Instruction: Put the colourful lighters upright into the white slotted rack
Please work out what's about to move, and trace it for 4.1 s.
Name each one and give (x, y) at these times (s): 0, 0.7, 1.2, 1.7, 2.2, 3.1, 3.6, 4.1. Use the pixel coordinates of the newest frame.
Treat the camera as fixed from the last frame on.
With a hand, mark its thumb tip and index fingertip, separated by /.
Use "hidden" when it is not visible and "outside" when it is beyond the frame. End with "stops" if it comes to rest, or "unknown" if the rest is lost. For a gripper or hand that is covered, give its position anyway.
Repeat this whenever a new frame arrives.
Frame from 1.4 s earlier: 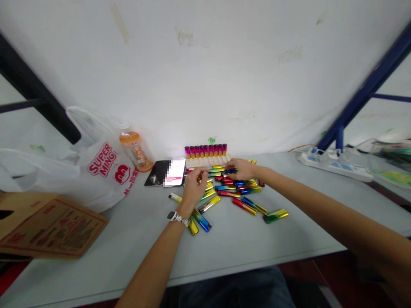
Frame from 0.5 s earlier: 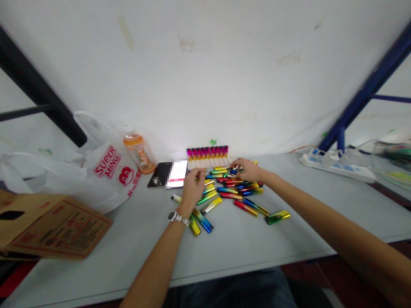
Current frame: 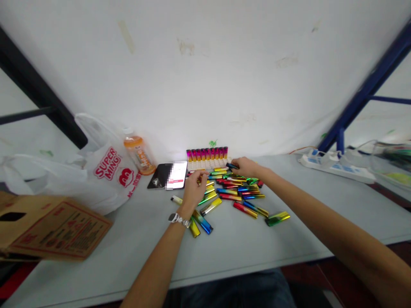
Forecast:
blue and gold lighter: (233, 166) (214, 179) (222, 182) stops
right hand: (233, 171)/(232, 170) (217, 165)/(212, 185) (222, 169)/(216, 186) (223, 170)/(220, 186) (224, 172)/(220, 185) (222, 170)/(218, 185) (224, 172)/(220, 184) (224, 165)/(214, 177)

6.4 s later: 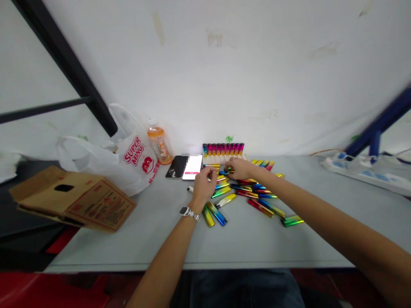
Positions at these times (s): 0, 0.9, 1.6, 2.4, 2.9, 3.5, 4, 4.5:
blue and gold lighter: (229, 169) (250, 164) (251, 180) stops
left hand: (214, 172)/(218, 171) (219, 173)/(223, 173) (225, 176)/(229, 176) (225, 176)/(229, 176) stops
right hand: (231, 176)/(226, 171) (248, 159)/(247, 163) (251, 166)/(245, 183) stops

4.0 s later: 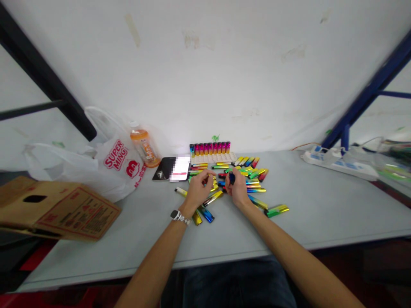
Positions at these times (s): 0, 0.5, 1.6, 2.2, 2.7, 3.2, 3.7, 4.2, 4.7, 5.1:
blue and gold lighter: (232, 178) (231, 178) (233, 148) stops
blue and gold lighter: hidden hidden (227, 183) (227, 183) (227, 183) (227, 183) (227, 183) (223, 182) (220, 167) (227, 170)
right hand: (232, 166)/(228, 183) (234, 165)/(228, 182) (235, 146)/(234, 144) (234, 144)/(232, 143) (235, 153)/(232, 142) (236, 172)/(235, 170) (232, 173)/(231, 171) (224, 186)/(222, 181) (217, 161)/(219, 166) (228, 158)/(223, 171)

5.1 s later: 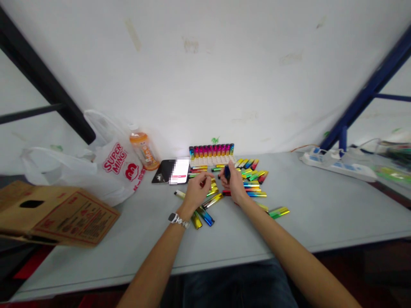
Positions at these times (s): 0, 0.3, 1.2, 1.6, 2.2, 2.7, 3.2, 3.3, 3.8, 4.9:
blue and gold lighter: (227, 173) (228, 177) (228, 179) (229, 178) (228, 178) (218, 170) (198, 152) (195, 153) stops
blue and gold lighter: hidden hidden hidden hidden hidden hidden hidden hidden (203, 189) (194, 188)
left hand: (210, 178)/(214, 178) (213, 179)/(217, 179) (216, 181)/(220, 180) (216, 181)/(221, 181) (216, 181)/(221, 181) (212, 179)/(217, 179) (211, 180)/(216, 180) (211, 180)/(216, 181) (195, 176)/(200, 175) (198, 194)/(198, 190)
right hand: (227, 161)/(222, 174) (228, 169)/(226, 183) (230, 166)/(225, 184) (228, 173)/(225, 182) (231, 166)/(224, 181) (215, 164)/(216, 167) (199, 153)/(197, 150) (198, 152)/(196, 150) (195, 151)/(194, 150) (198, 148)/(195, 152)

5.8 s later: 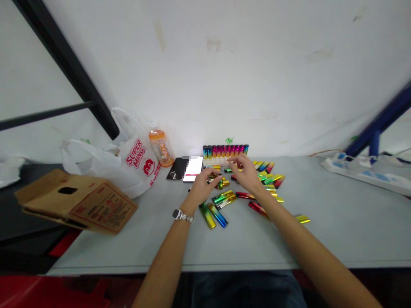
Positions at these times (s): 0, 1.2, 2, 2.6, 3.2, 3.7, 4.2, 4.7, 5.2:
blue and gold lighter: (215, 176) (223, 181) (233, 181) (240, 181) (239, 181) (226, 173) (216, 147) (215, 150) (215, 151)
left hand: (223, 176)/(221, 175) (229, 177)/(225, 188) (231, 175)/(236, 173) (214, 169)/(224, 172) (229, 173)/(229, 176) (231, 173)/(230, 170) (217, 146)/(219, 144) (215, 150)/(217, 148) (217, 147)/(218, 149)
right hand: (231, 163)/(227, 162) (229, 179)/(229, 184) unknown

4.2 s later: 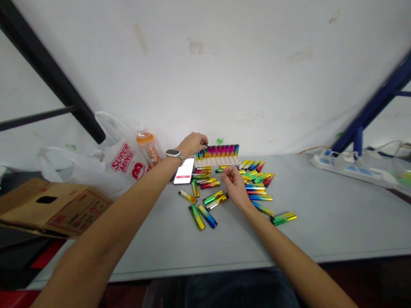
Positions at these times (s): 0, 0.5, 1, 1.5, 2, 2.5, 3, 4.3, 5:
blue and gold lighter: (208, 216) (208, 216) (208, 216) (208, 216) (208, 216) (214, 197) (220, 175) hidden (232, 178)
left hand: (206, 148)/(208, 146) (205, 151)/(207, 150) (206, 149)/(207, 150) (209, 153)/(208, 154) (203, 165)/(205, 167) (203, 169)/(209, 175) (207, 171)/(210, 174) (218, 177)/(219, 180) (218, 177)/(218, 181)
right hand: (222, 174)/(223, 173) (218, 177)/(219, 182) (222, 173)/(222, 180) (217, 184)/(218, 188) (205, 214)/(211, 208) (213, 202)/(216, 198) (224, 171)/(227, 174) unknown

